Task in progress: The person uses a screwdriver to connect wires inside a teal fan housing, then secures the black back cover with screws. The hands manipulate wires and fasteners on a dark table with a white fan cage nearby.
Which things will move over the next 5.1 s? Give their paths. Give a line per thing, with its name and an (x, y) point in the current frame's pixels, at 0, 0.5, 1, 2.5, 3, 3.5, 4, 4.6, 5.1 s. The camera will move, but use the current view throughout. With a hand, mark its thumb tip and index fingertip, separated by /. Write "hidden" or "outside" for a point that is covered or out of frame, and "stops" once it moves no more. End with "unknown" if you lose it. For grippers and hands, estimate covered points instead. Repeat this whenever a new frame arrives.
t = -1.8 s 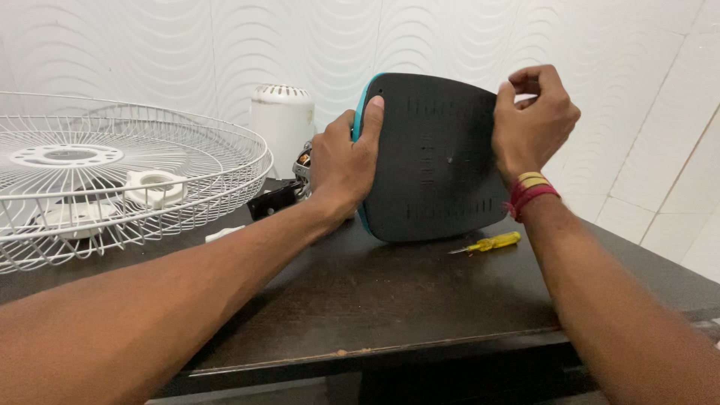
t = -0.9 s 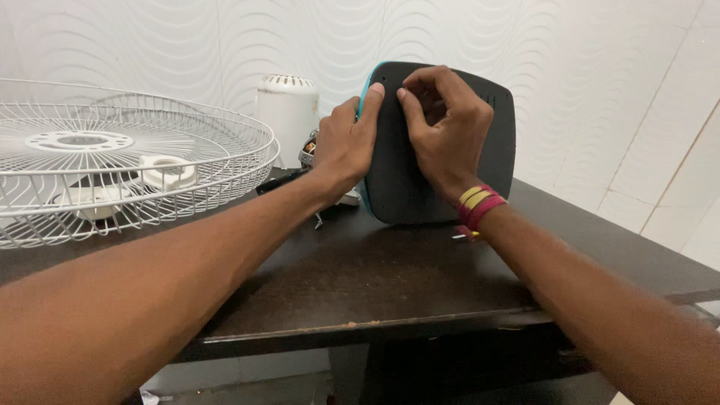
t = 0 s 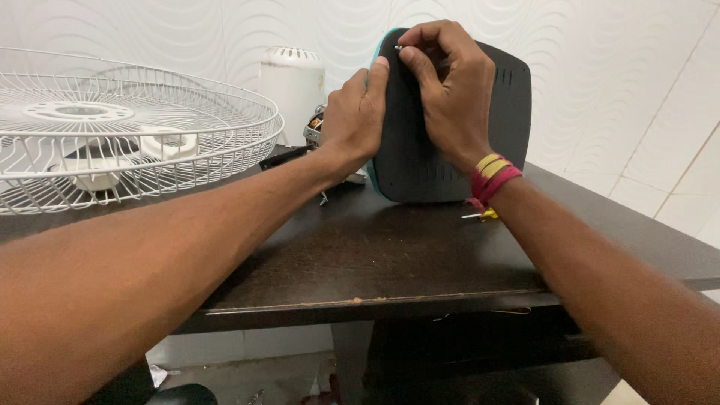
yellow screwdriver: (487, 215) (487, 215) (487, 215) (487, 215) (487, 215) (487, 215) (487, 215) (487, 215) (517, 126)
small silver screw: (398, 47) (397, 49) hidden hidden hidden hidden hidden (414, 50) (414, 50)
left hand: (379, 58)/(376, 108) (381, 59)/(378, 98) (382, 60)/(379, 95) (387, 64)/(387, 101) (390, 67)/(386, 104) (391, 64)/(388, 110) (389, 64)/(388, 104) (392, 76)/(385, 81) (414, 90)/(413, 38)
right hand: (405, 47)/(405, 42) (403, 46)/(409, 44) (392, 38)/(406, 45) (408, 45)/(418, 49) (396, 43)/(421, 56) (401, 37)/(421, 59) (407, 36)/(416, 51) (511, 193)/(503, 183) (534, 142)/(533, 133)

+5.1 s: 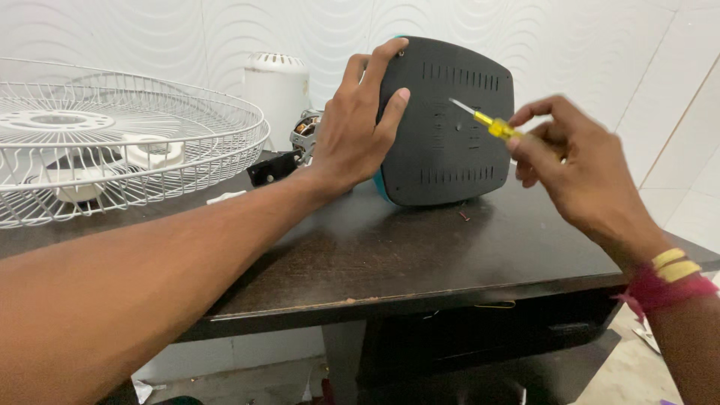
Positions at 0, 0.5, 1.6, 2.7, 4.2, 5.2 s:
yellow screwdriver: (499, 128) (473, 50) (464, 38) (459, 29) (452, 39) (429, 55)
left hand: (399, 93)/(397, 41) (396, 95)/(388, 38) (403, 92)/(385, 74) (401, 95)/(382, 77) (398, 98)/(379, 81) (401, 103)/(381, 73)
right hand: (516, 143)/(515, 133) (481, 43)/(477, 42) (487, 36)/(497, 31) (463, 11)/(490, 16) (447, 33)/(475, 29) (442, 51)/(455, 54)

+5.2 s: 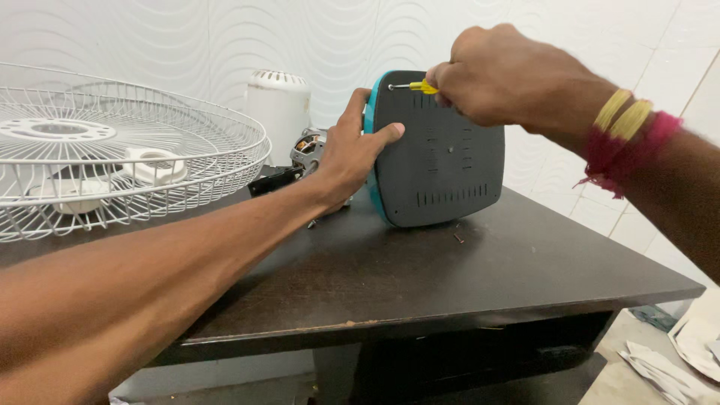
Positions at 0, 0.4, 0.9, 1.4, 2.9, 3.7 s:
yellow screwdriver: (429, 87) (438, 100) (429, 225) hidden (402, 227) (402, 227)
small silver screw: hidden (314, 220) (314, 220) (314, 220) (396, 198) (389, 203)
left hand: (401, 128)/(381, 99) (401, 129)/(383, 103) (404, 127)/(382, 98) (385, 117)/(375, 92) (388, 175)/(368, 133) (387, 183)/(375, 156)
right hand: (441, 82)/(452, 85) (448, 88)/(450, 131) (431, 235)/(438, 233) (347, 223)/(324, 207) (402, 197)/(400, 192) (392, 206)/(396, 197)

